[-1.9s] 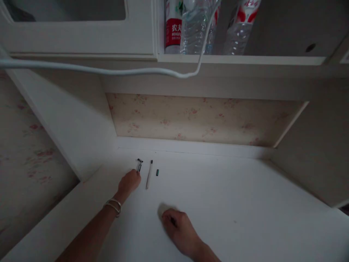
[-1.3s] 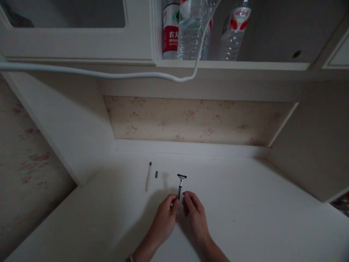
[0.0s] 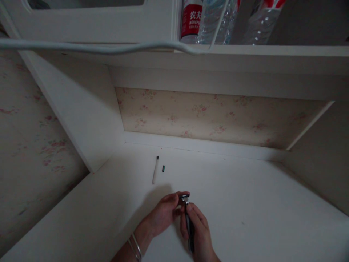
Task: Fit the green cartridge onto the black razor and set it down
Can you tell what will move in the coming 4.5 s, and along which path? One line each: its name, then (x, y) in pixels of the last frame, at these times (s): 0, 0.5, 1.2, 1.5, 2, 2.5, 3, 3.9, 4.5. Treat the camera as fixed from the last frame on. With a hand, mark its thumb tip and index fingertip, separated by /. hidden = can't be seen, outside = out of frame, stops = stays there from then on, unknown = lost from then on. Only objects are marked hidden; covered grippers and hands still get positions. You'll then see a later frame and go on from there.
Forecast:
black razor handle: (190, 225) (189, 226) (190, 225) (191, 217) (194, 193) (193, 174) stops
green razor cartridge: (185, 196) (183, 197) (183, 196) (175, 186) (176, 186) (176, 186) (177, 188) (183, 196) (186, 204)
left hand: (180, 197)/(187, 194) (178, 198)/(185, 196) (178, 196)/(184, 194) (172, 189)/(177, 185) (174, 190)/(177, 185) (175, 193)/(178, 186) (176, 193)/(178, 186) (184, 204)/(182, 190) (183, 203)/(188, 195)
right hand: (188, 205)/(182, 214) (188, 204)/(182, 216) (188, 205)/(183, 218) (191, 200)/(183, 207) (191, 188)/(190, 185) (190, 172)/(192, 171) (192, 170)/(193, 169) (186, 194)/(185, 199) (188, 199)/(189, 206)

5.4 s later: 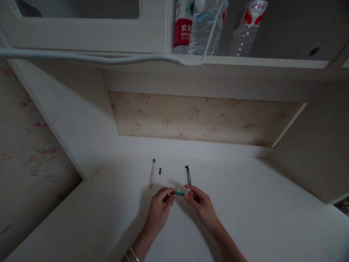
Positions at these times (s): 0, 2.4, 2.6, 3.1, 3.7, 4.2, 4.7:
green razor cartridge: (179, 193) (169, 185) (170, 185) (165, 181) stops
white toothbrush: (153, 173) (154, 175) (157, 181) (175, 192) (169, 197) (173, 195) (170, 197)
left hand: (175, 194)/(177, 192) (163, 186)/(166, 184) (163, 186)/(166, 184) (160, 183)/(163, 182) stops
right hand: (186, 195)/(184, 188) (156, 182)/(154, 183) (163, 190)/(160, 190) (177, 199)/(172, 203) (172, 202)/(168, 210) (175, 200)/(171, 209) (173, 202)/(170, 211)

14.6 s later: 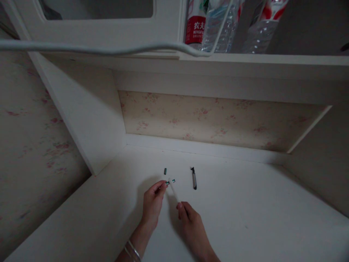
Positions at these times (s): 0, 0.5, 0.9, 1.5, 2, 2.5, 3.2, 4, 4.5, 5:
green razor cartridge: (171, 182) (171, 183) (170, 181) (170, 182) (170, 183) (169, 184) (170, 184) (174, 185) (174, 186) (180, 193)
white toothbrush: (177, 198) (174, 201) (173, 200) (174, 200) (176, 199) (178, 199) (179, 195) (236, 189) (233, 189) (234, 191)
left hand: (167, 184)/(167, 181) (168, 184)/(168, 182) (166, 183)/(167, 182) (166, 183)/(167, 182) (167, 184)/(168, 183) (166, 184)/(167, 183) (166, 184)/(167, 182) (170, 185)/(170, 183) (171, 186)/(171, 184) (177, 192)/(177, 190)
right hand: (179, 203)/(177, 214) (177, 205)/(175, 216) (177, 204)/(175, 217) (178, 205)/(175, 216) (180, 204)/(176, 213) (180, 205)/(175, 212) (182, 203)/(178, 201) (240, 194)/(237, 190) (235, 189)/(236, 193) (187, 199)/(184, 188)

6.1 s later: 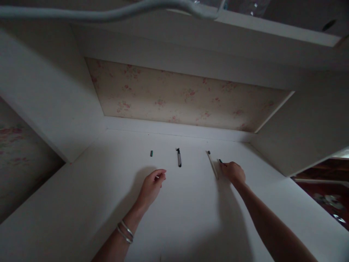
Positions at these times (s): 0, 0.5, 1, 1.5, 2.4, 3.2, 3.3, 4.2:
black razor handle: (179, 158) (179, 158) (179, 155) (179, 157) (178, 181) (171, 185) stops
green razor cartridge: (152, 153) (152, 153) (151, 153) (151, 154) (160, 165) (165, 171) stops
left hand: (165, 174)/(167, 171) (163, 173)/(165, 171) (152, 155)/(155, 150) (153, 157)/(156, 151) (155, 165)/(158, 161) (162, 172)/(165, 167) (163, 173)/(166, 168) (163, 177)/(167, 170)
right hand: (221, 164)/(224, 166) (219, 163)/(219, 164) (179, 157)/(180, 154) (180, 157)/(178, 153) (176, 170)/(173, 174) (172, 178)/(169, 186) (171, 178)/(168, 185) (170, 179)/(166, 184)

